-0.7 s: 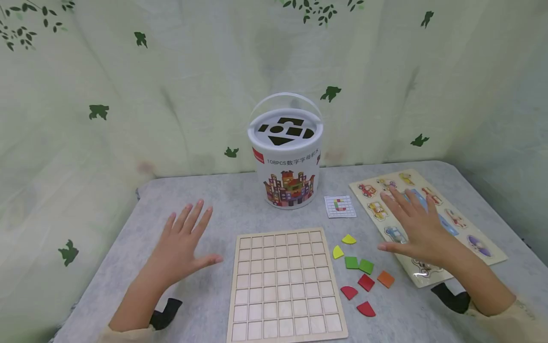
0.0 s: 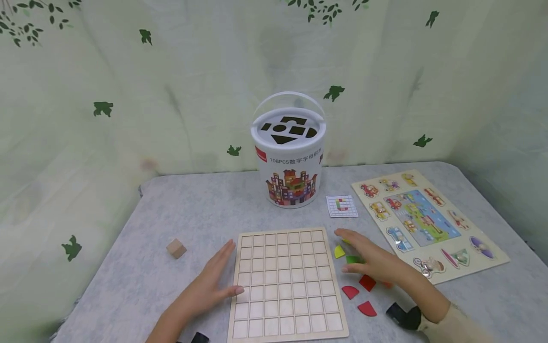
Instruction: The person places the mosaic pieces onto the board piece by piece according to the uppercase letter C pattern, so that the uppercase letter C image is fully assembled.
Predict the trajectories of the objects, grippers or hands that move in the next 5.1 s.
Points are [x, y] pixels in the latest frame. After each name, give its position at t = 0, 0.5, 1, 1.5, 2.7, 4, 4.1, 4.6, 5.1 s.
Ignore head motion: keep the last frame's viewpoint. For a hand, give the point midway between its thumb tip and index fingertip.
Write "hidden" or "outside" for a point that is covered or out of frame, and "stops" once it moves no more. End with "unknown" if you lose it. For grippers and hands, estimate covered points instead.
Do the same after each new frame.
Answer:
yellow quarter-circle tile: [340, 252] [339, 252] [335, 246] [287, 232] [270, 253] stops
red square tile: [367, 282] [367, 282] [367, 282] [367, 282] [367, 282] [367, 282] [367, 282] [365, 285] [350, 267]
right hand: [330, 249] [328, 252] [326, 248] [280, 234] [263, 252] [345, 277] [349, 281] [351, 288] [337, 268]

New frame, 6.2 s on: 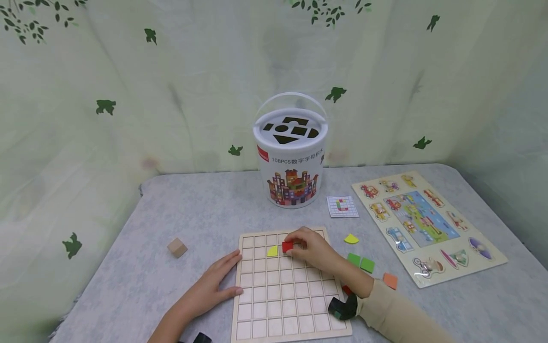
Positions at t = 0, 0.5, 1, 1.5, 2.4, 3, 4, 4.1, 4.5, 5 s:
yellow quarter-circle tile: [351, 239] [351, 239] [351, 239] [351, 240] [351, 240] [347, 238] [296, 242] [297, 244] [296, 248] [295, 249]
right hand: [277, 246] [277, 248] [277, 248] [305, 233] [339, 239] [334, 236] [286, 240] [287, 242] [285, 246] [287, 249]

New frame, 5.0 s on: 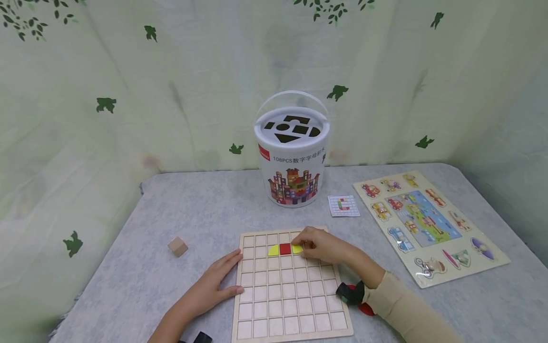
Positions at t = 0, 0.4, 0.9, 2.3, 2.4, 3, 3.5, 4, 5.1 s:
green square tile: [369, 266] [369, 266] [369, 266] [340, 257] [331, 257] [278, 249] [275, 262] stops
right hand: [288, 248] [302, 238] [344, 252] [328, 258] [320, 256] [270, 250] [267, 263] [266, 262] [328, 251]

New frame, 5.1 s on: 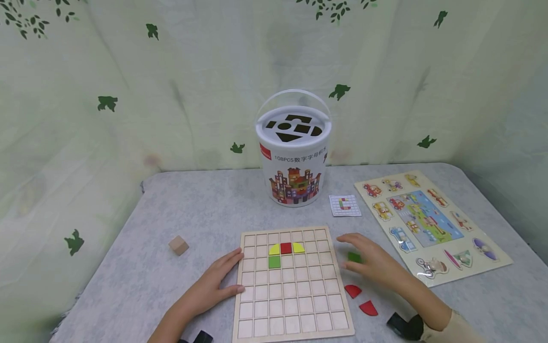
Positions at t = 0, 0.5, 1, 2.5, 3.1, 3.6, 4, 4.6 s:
green square tile: [354, 257] [354, 258] [345, 254] [278, 275] stops
right hand: [330, 251] [343, 259] [333, 255] [270, 275] [268, 277] [286, 261] [322, 269] [339, 292]

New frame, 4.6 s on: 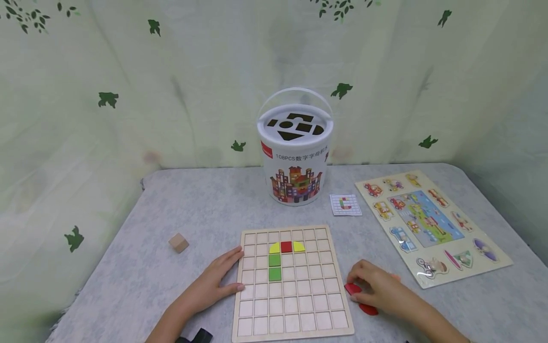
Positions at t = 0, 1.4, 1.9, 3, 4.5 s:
red quarter-circle tile: [352, 289] [307, 287] [281, 286] [276, 287] [276, 288]
right hand: [339, 291] [297, 283] [270, 284] [265, 289] [370, 282]

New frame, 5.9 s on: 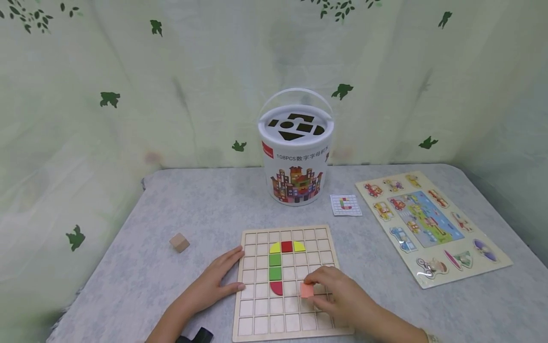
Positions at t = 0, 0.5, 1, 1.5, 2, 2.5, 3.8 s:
orange square tile: [307, 290] [291, 288] stops
right hand: [299, 291] [282, 288] [280, 288] [304, 282] [345, 296] [352, 302] unknown

